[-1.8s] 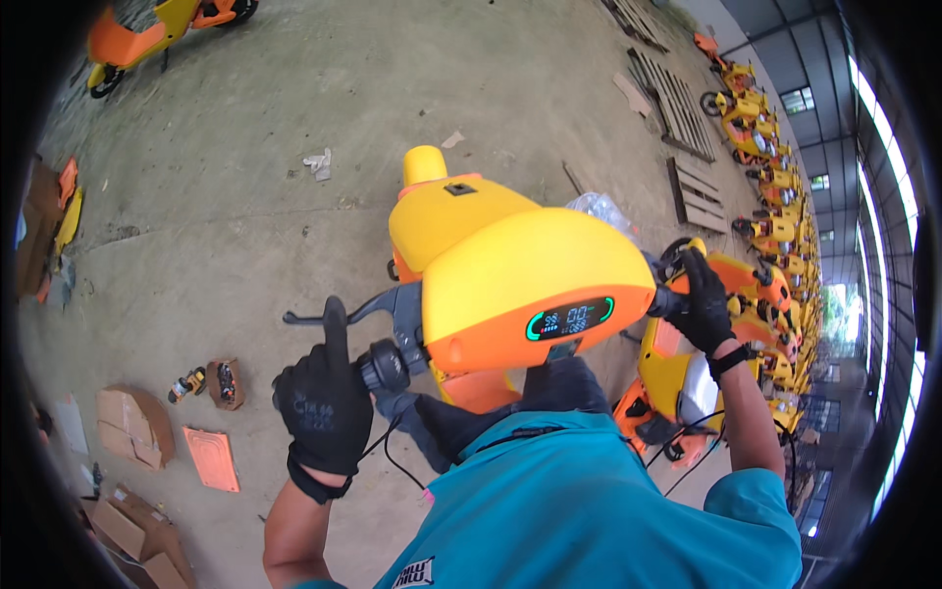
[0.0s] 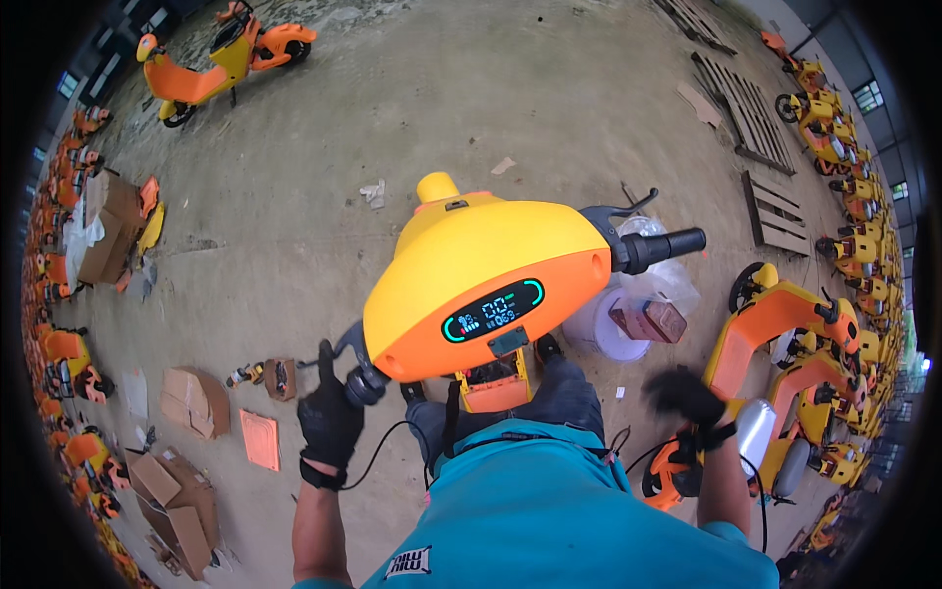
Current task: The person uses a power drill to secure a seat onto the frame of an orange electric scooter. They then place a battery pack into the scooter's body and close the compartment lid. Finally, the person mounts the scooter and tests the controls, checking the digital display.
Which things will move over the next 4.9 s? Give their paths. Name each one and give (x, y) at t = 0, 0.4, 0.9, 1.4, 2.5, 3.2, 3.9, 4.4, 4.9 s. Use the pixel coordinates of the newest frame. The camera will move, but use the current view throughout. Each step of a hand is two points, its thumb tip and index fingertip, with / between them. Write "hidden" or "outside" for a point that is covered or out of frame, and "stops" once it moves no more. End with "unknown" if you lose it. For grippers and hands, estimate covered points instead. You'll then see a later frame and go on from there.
orange and yellow electric scooter: (483, 294) (494, 307) (493, 327) (521, 330) (506, 249) (442, 44) outside outside outside
left hand: (351, 388)/(316, 345) (319, 342)/(300, 283) (351, 379)/(326, 340) (374, 386)/(350, 343) (355, 284)/(334, 229) (341, 56)/(344, 25) outside outside outside
right hand: (665, 388)/(658, 384) (632, 323)/(643, 262) (649, 288)/(643, 235) (660, 298)/(666, 250) (641, 216)/(644, 174) (553, 58)/(552, 26) outside outside outside

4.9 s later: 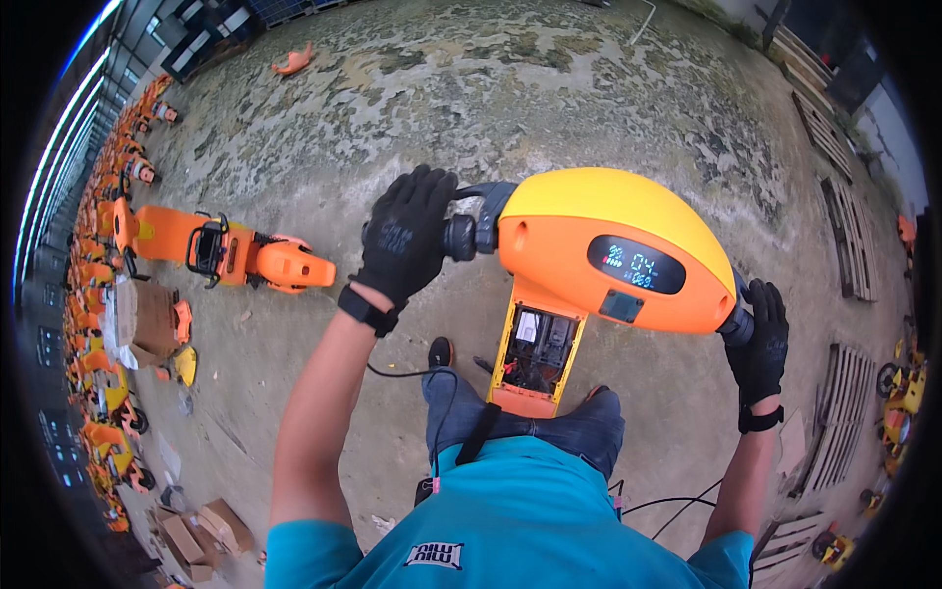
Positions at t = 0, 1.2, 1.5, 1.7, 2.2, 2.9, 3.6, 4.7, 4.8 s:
orange and yellow electric scooter: (577, 280) (589, 265) (598, 256) (594, 265) (590, 255) (582, 253) (594, 238) (605, 162) (605, 157)
left hand: (439, 224)/(454, 185) (445, 214)/(459, 174) (440, 202)/(458, 164) (436, 199)/(456, 160) (436, 203)/(455, 152) (442, 193)/(451, 176) (461, 167)/(475, 128) (485, 102)/(506, 66) (485, 100)/(507, 61)
right hand: (733, 324)/(751, 286) (727, 318)/(743, 286) (726, 318)/(749, 274) (721, 328)/(744, 281) (734, 307)/(752, 268) (731, 303)/(749, 267) (740, 294)/(758, 258) (743, 213)/(753, 177) (743, 210)/(754, 175)

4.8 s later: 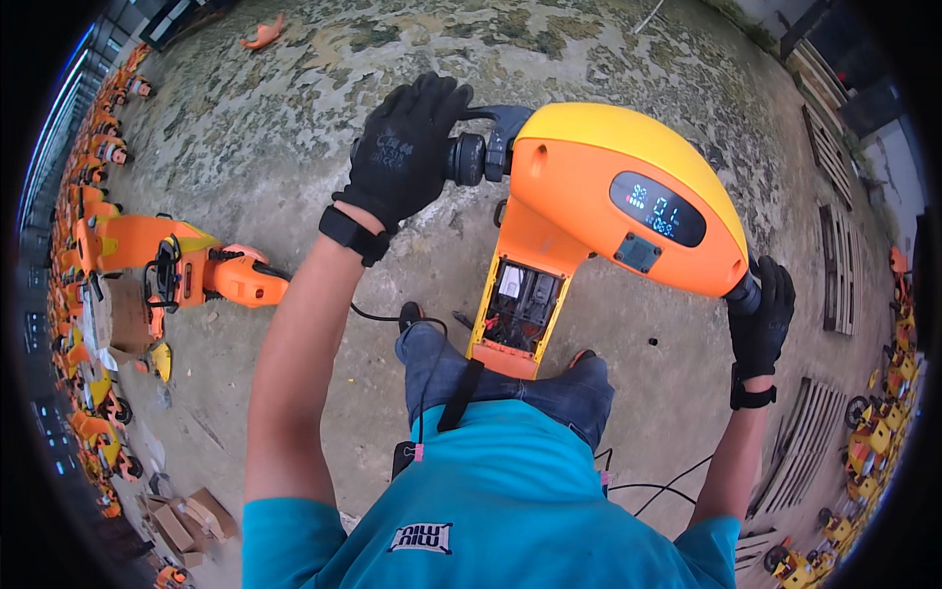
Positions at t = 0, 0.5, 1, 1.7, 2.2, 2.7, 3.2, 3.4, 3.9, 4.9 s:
orange and yellow electric scooter: (586, 230) (590, 200) (578, 206) (540, 342) (501, 427) (475, 454) (466, 456) (473, 439) (524, 335) (559, 166)
left hand: (437, 141)/(469, 89) (440, 124)/(453, 104) (439, 118)/(459, 64) (365, 255)/(385, 204) (332, 353)/(338, 322) (315, 381)/(320, 354) (314, 378)/(314, 353) (317, 363)/(323, 335) (352, 258)/(369, 214) (422, 111)/(435, 84)
right hand: (740, 291)/(764, 259) (742, 270)/(759, 237) (738, 295)/(758, 253) (702, 413)/(732, 365) (667, 468)/(701, 439) (649, 486)/(681, 468) (642, 490)/(674, 474) (654, 476)/(684, 459) (700, 384)/(728, 354) (736, 219)/(750, 181)

